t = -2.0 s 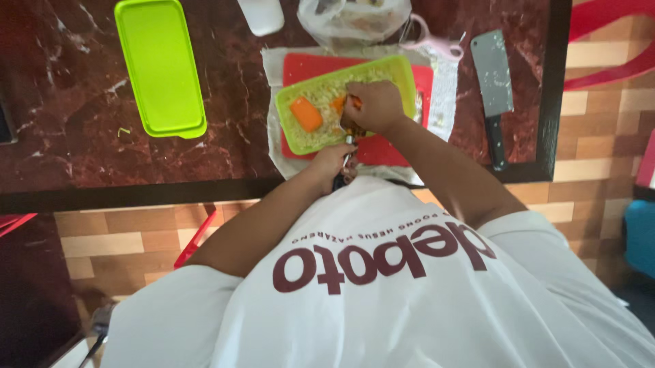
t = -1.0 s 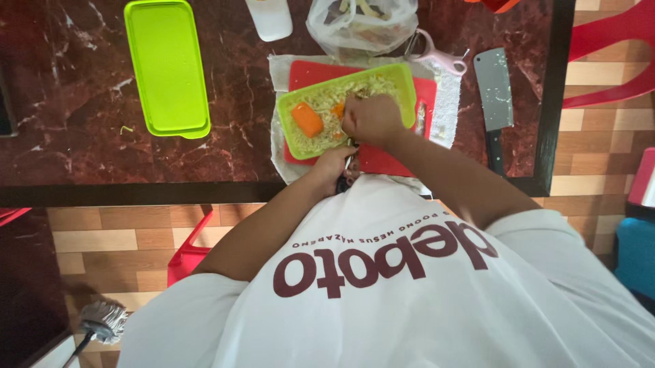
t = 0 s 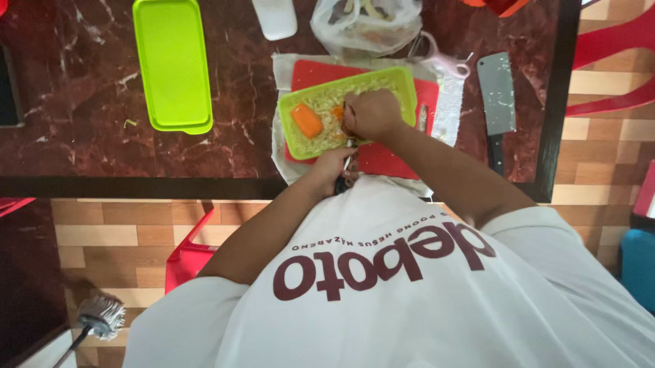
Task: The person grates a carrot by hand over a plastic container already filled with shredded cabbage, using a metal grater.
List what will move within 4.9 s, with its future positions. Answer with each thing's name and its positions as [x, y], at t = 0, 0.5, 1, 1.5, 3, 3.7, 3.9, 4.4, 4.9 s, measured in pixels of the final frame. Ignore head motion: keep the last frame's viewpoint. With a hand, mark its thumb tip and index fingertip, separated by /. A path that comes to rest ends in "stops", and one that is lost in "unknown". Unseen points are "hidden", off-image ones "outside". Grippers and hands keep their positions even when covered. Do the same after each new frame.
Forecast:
metal grater with black handle: [350, 144] [347, 143] [347, 141] [346, 137] [346, 133] [341, 134] [339, 119] [339, 119] [348, 118]
peeled carrot piece: hidden hidden hidden hidden hidden [335, 104] [355, 94] [363, 95] [367, 90]
left hand: [352, 150]/[349, 158] [351, 147]/[345, 160] [351, 145]/[346, 156] [350, 140]/[343, 153] [346, 144]/[340, 159] [343, 141]/[341, 152] [341, 143]/[336, 153] [336, 138]/[340, 143] [341, 136]/[344, 143]
right hand: [347, 106]/[354, 107] [342, 108]/[350, 109] [347, 115]/[356, 116] [343, 103]/[351, 106] [340, 97]/[350, 97] [334, 100]/[341, 101] [356, 81]/[361, 80] [365, 106]/[365, 86] [366, 104]/[370, 83]

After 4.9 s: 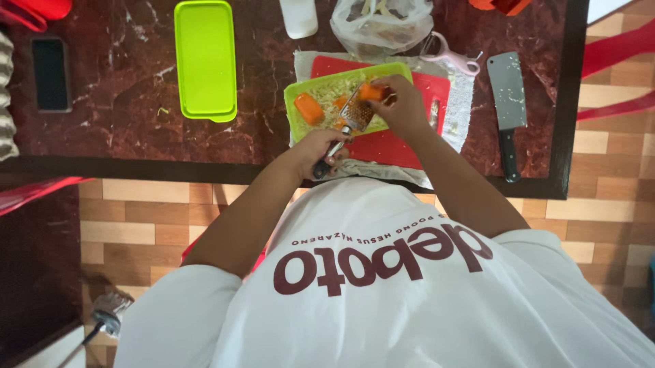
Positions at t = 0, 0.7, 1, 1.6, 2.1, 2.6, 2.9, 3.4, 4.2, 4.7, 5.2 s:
peeled carrot piece: [372, 92] [389, 92] [382, 94] [368, 99] [396, 78] [359, 103] hidden hidden hidden hidden hidden
right hand: [372, 105]/[376, 85] [380, 90]/[389, 82] [371, 90]/[377, 87] [360, 100]/[366, 94] [390, 73]/[400, 69] [352, 98]/[358, 92] [352, 96]/[359, 97] [353, 96]/[358, 93] [356, 84]/[366, 87] [359, 83]/[365, 88] [351, 87]/[360, 91]

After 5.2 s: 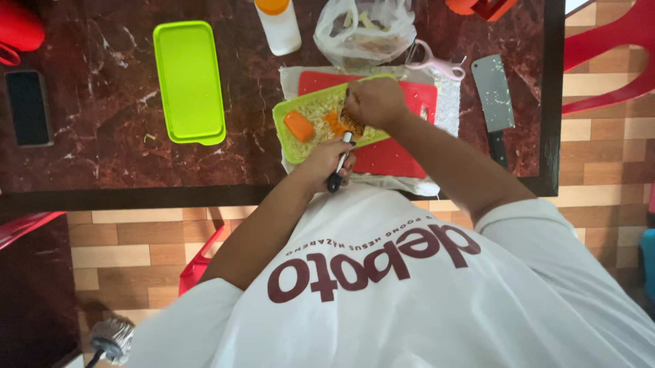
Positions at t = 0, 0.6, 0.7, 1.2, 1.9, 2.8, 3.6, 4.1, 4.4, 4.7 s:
metal grater with black handle: [350, 127] [343, 135] [348, 129] [348, 123] [346, 113] [320, 118] [314, 111] [316, 108] [337, 118] [339, 119]
peeled carrot piece: hidden hidden hidden hidden [380, 103] [374, 107] [351, 111] [351, 103] [348, 101] [343, 102]
left hand: [350, 145]/[347, 150] [348, 146]/[344, 149] [349, 144]/[345, 151] [348, 142]/[343, 145] [330, 149]/[324, 136] [319, 151]/[307, 149] [311, 145]/[299, 139] [311, 143]/[304, 139] [334, 146]/[337, 147] [333, 143]/[343, 145]
right hand: [347, 95]/[356, 98] [344, 106]/[352, 108] [346, 96]/[355, 97] [344, 96]/[353, 93] [387, 91]/[384, 96] [380, 96]/[379, 99] [354, 120]/[353, 101] [356, 115]/[357, 93] [353, 114]/[353, 90] [350, 115]/[346, 91]

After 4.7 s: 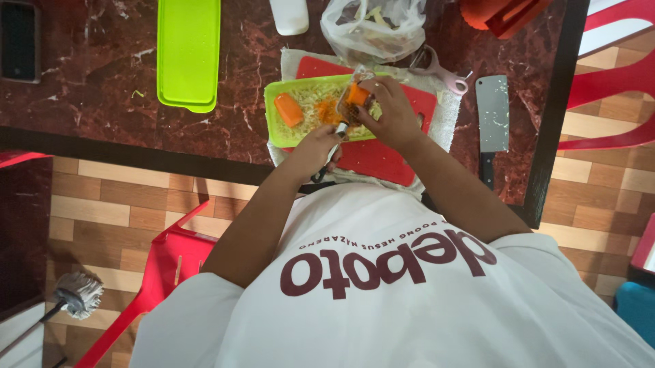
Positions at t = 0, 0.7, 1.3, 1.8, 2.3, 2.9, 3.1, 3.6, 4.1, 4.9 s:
metal grater with black handle: [348, 112] [351, 117] [355, 120] [355, 120] [353, 117] [350, 129] [356, 112] [350, 122] stops
peeled carrot piece: [357, 95] [360, 107] [362, 98] [363, 98] [363, 94] [349, 107] [373, 82] [356, 99] stops
left hand: [339, 136]/[348, 139] [346, 142]/[349, 147] [347, 144]/[351, 149] [347, 147]/[350, 152] [346, 147]/[348, 152] [351, 146]/[348, 152] stops
right hand: [361, 110]/[363, 84] [361, 113]/[361, 94] [366, 109]/[361, 100] [365, 108]/[359, 95] [364, 101]/[363, 94] [352, 115]/[350, 102] [370, 90]/[373, 81] [349, 97]/[356, 96] stops

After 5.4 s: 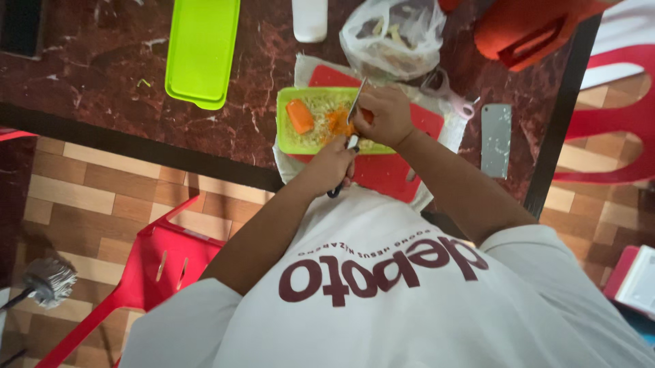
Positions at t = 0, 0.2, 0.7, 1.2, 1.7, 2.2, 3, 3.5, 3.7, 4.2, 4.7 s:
peeled carrot piece: [365, 116] [372, 97] [366, 93] [364, 111] [367, 116] [368, 117] [385, 93] [369, 103] [374, 101] [376, 105] [369, 116]
right hand: [362, 112]/[368, 113] [365, 97]/[374, 98] [352, 93]/[367, 83] [357, 105]/[366, 109] [360, 112]/[369, 116] [359, 112]/[370, 115] [372, 88]/[383, 93] [357, 100]/[370, 104] [363, 100]/[371, 103] [364, 103]/[372, 106] [359, 112]/[371, 116]

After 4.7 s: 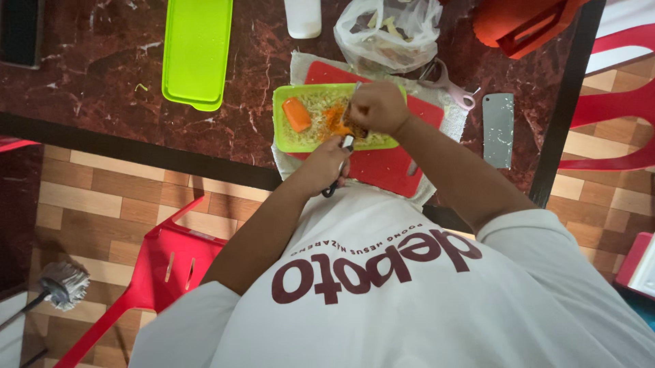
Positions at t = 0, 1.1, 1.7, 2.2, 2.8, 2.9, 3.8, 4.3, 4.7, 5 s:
metal grater with black handle: [353, 129] [350, 131] [354, 128] [355, 129] [350, 125] [353, 123] [346, 113] [335, 121] stops
peeled carrot piece: [363, 110] hidden hidden hidden hidden hidden [401, 122] stops
left hand: [349, 149]/[350, 154] [348, 147]/[347, 153] [351, 148]/[351, 154] [350, 150]/[350, 156] [345, 145]/[344, 151] [345, 150]/[344, 154] [318, 150]/[314, 133] [315, 161]/[304, 155] stops
right hand: [354, 107]/[366, 110] [352, 119]/[362, 117] [355, 106]/[360, 108] [352, 107]/[364, 108] [350, 100]/[359, 103] [360, 86]/[367, 94] [406, 106]/[401, 115] [408, 107]/[403, 115] [403, 108]/[400, 123] [403, 109]/[399, 122]

